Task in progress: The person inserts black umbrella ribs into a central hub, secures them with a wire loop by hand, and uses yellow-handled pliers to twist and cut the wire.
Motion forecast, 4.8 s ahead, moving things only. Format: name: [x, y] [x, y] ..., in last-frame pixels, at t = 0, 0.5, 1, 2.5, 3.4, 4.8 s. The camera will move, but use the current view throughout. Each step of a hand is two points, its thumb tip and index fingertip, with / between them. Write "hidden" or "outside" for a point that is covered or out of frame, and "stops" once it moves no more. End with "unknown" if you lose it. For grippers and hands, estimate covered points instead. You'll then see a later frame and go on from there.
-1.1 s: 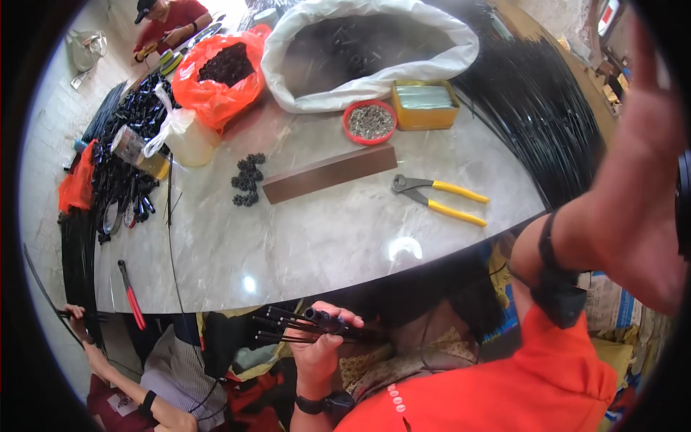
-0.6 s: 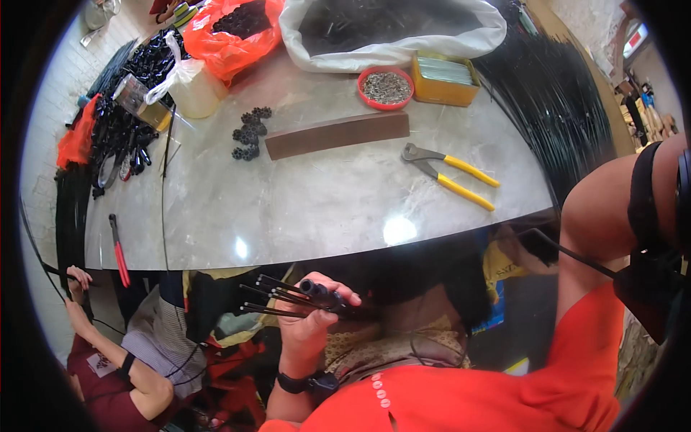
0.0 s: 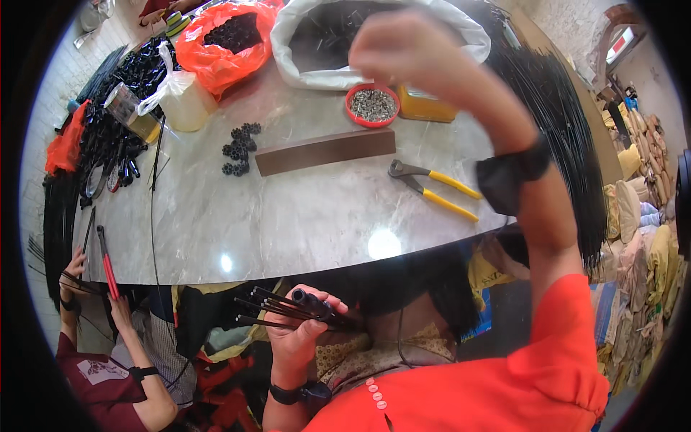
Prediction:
black umbrella ribs with central hub: [303, 311] [306, 308] [302, 321] [306, 341] [305, 345] [293, 345]
left hand: [325, 323]/[322, 295] [327, 322]/[322, 295] [327, 334]/[321, 306] [326, 352]/[314, 319] [323, 354]/[304, 321] [310, 347]/[299, 326]
right hand: [366, 58]/[368, 54] [371, 102]/[373, 101] [382, 91]/[377, 93] [358, 312]/[346, 305] [342, 334]/[343, 331] [326, 348]/[320, 320]

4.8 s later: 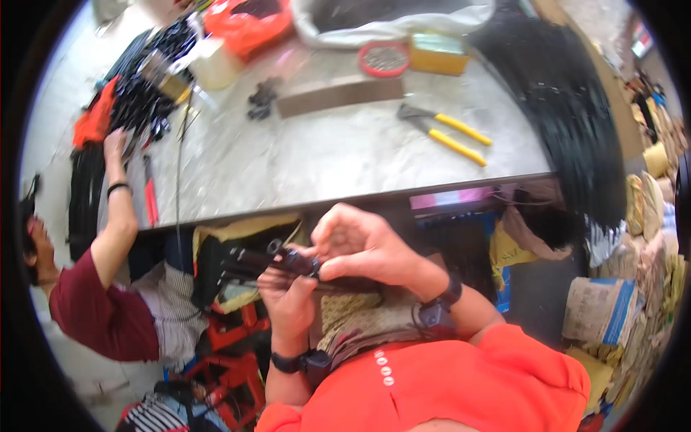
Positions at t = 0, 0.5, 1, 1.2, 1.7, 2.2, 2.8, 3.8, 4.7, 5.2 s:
black umbrella ribs with central hub: [294, 267] [295, 252] [293, 255] [300, 254] [302, 255] [309, 254] [303, 249] [298, 249] [290, 244] [297, 243]
yellow-handled pliers: [437, 127] [446, 124] [390, 269] [377, 274] [372, 274] [381, 269] [379, 254] [368, 260] [349, 262] [363, 265]
left hand: [310, 272]/[304, 253] [307, 257]/[305, 234] [307, 262]/[302, 237] [314, 261]/[307, 235] [321, 263]/[310, 239] [326, 261]/[316, 242] [319, 252]/[318, 232] [311, 251]/[312, 231] [297, 244]/[302, 229] [306, 246]/[310, 231]
right hand: [323, 270]/[323, 241] [441, 138]/[458, 113] [389, 289]/[400, 279] [377, 290]/[389, 283] [375, 290]/[378, 281] [379, 281]/[392, 284] [384, 269]/[392, 261] [371, 273]/[396, 273] [344, 269]/[365, 272] [358, 273]/[376, 274]

